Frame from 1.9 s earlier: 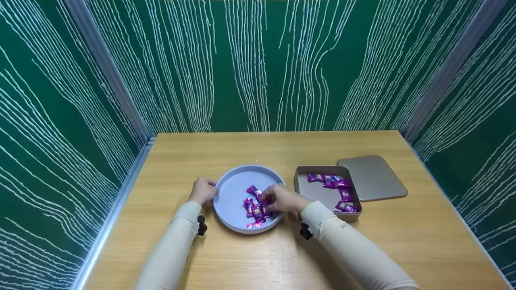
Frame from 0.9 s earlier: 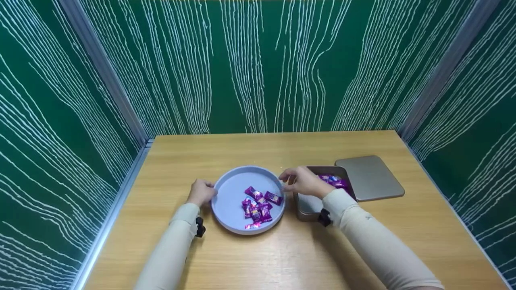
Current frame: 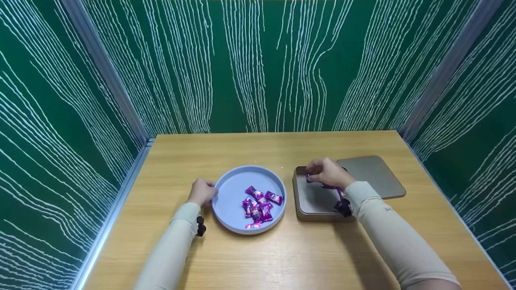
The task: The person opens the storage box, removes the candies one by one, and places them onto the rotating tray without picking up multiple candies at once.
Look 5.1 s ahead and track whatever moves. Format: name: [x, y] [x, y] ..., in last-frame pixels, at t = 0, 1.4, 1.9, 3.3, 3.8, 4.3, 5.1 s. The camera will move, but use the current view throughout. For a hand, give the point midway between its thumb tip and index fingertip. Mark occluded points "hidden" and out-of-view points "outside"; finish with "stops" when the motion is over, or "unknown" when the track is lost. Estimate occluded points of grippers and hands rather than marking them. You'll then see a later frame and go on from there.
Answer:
purple wrapped candy: [311, 178] [313, 190] [313, 194] [295, 179] [277, 185] [264, 195] [258, 205]
right hand: [317, 174] [325, 189] [325, 195] [307, 181] [290, 186] [277, 195] [269, 203]

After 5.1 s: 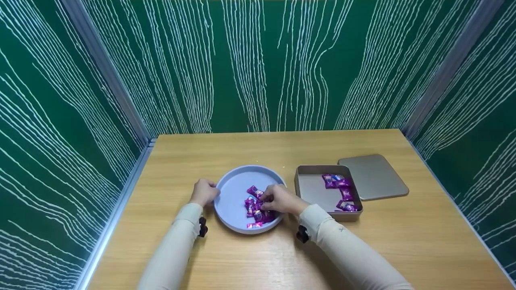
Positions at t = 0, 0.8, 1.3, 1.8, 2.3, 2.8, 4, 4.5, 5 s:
purple wrapped candy: [327, 177] [327, 177] [327, 177] [327, 177] [328, 178] [326, 186] [320, 196] [311, 184] [296, 179]
right hand: [271, 203] [296, 189] [318, 184] [333, 179] [336, 179] [335, 184] [331, 194] [321, 185] [305, 181]

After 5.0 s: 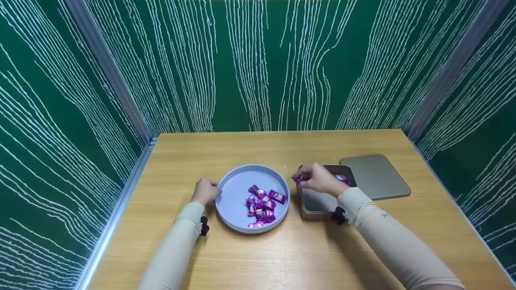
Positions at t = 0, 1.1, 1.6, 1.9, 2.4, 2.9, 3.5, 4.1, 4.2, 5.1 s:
purple wrapped candy: [298, 179] [270, 189] stops
right hand: [307, 180] [281, 189] [280, 193] [283, 191] [299, 183] [319, 187] [337, 196] [350, 201] stops

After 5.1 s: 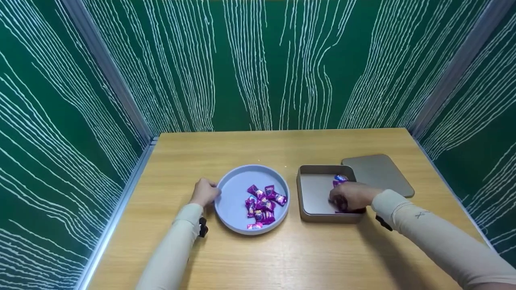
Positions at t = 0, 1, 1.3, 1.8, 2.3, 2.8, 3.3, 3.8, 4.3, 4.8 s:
purple wrapped candy: [340, 202] [329, 192] [320, 187] [301, 183] [280, 186] [267, 192] [266, 195] stops
right hand: [350, 203] [338, 191] [329, 186] [308, 181] [290, 184] [278, 191] [274, 197] [276, 192] [299, 184] [321, 190]

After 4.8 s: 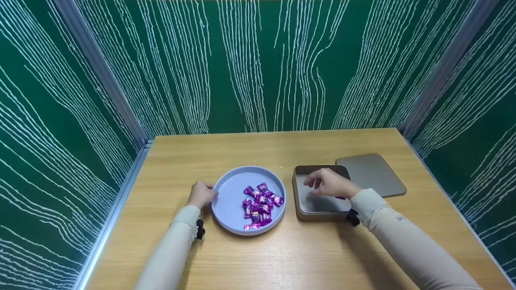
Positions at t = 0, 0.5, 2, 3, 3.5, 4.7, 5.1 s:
purple wrapped candy: hidden hidden [335, 207] [308, 176] [289, 174] [253, 198] [254, 203]
right hand: [316, 190] [334, 203] [343, 204] [314, 172] [295, 170] [261, 195] [262, 198]

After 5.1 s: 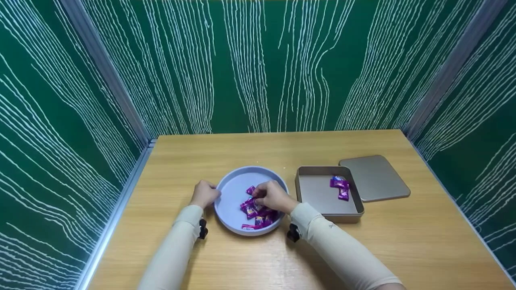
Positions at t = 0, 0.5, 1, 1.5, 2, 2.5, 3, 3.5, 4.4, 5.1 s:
purple wrapped candy: [339, 184] [339, 184] [339, 184] [337, 183] [335, 183] [333, 183] [324, 193] [324, 195] [308, 180] [266, 195]
right hand: [265, 199] [269, 193] [293, 180] [319, 180] [335, 183] [338, 185] [334, 190] [334, 195] [315, 180] [276, 191]

